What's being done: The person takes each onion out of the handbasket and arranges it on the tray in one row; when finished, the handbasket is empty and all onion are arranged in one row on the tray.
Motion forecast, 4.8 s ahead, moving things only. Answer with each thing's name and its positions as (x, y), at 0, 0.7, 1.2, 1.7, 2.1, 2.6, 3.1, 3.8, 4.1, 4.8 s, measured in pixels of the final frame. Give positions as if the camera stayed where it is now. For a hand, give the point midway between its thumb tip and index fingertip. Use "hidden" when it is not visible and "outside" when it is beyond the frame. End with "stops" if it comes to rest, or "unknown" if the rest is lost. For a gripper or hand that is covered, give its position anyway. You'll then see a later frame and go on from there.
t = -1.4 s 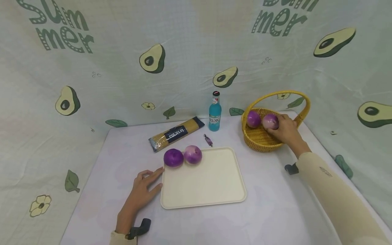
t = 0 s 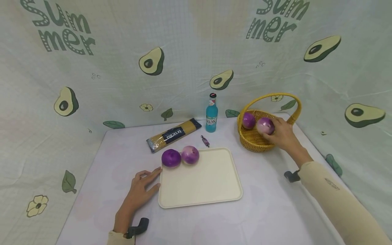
pale purple onion: (265, 127) (264, 129) (263, 131) (258, 133) (253, 135) (246, 138) (241, 141) (234, 144) (231, 146) (225, 149)
right hand: (271, 127) (270, 129) (268, 131) (262, 135) (258, 137) (250, 140) (245, 142) (238, 146) (235, 147) (229, 150)

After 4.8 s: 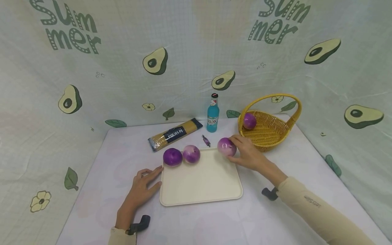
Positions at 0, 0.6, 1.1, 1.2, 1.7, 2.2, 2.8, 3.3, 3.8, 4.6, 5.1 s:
pale purple onion: (227, 148) (222, 149) (218, 150) (218, 150) (214, 152) (211, 152) stops
right hand: (230, 149) (225, 151) (220, 152) (219, 153) (216, 154) (213, 154) (212, 154) (216, 152) (224, 148) (241, 138) (249, 133)

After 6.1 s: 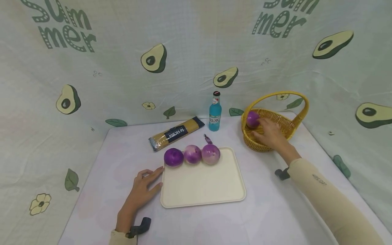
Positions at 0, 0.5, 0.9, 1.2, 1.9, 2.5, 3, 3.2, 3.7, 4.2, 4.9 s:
deep purple onion: (253, 120) (253, 120) (253, 120) (253, 120) (252, 119) (252, 119) (253, 120) (254, 121) (257, 124) (261, 126) (262, 127)
right hand: (258, 126) (259, 123) (258, 123) (259, 122) (257, 120) (255, 119) (257, 120) (258, 121) (260, 124) (263, 125) (265, 128)

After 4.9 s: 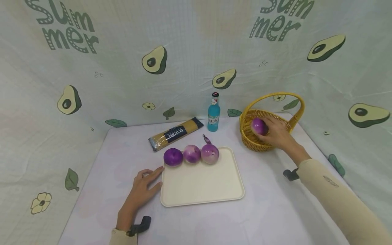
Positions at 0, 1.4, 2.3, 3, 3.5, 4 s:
deep purple onion: (260, 127) (257, 133) (249, 138) (244, 142) (241, 144) (238, 146)
right hand: (263, 128) (261, 135) (252, 141) (247, 144) (245, 146) (241, 148)

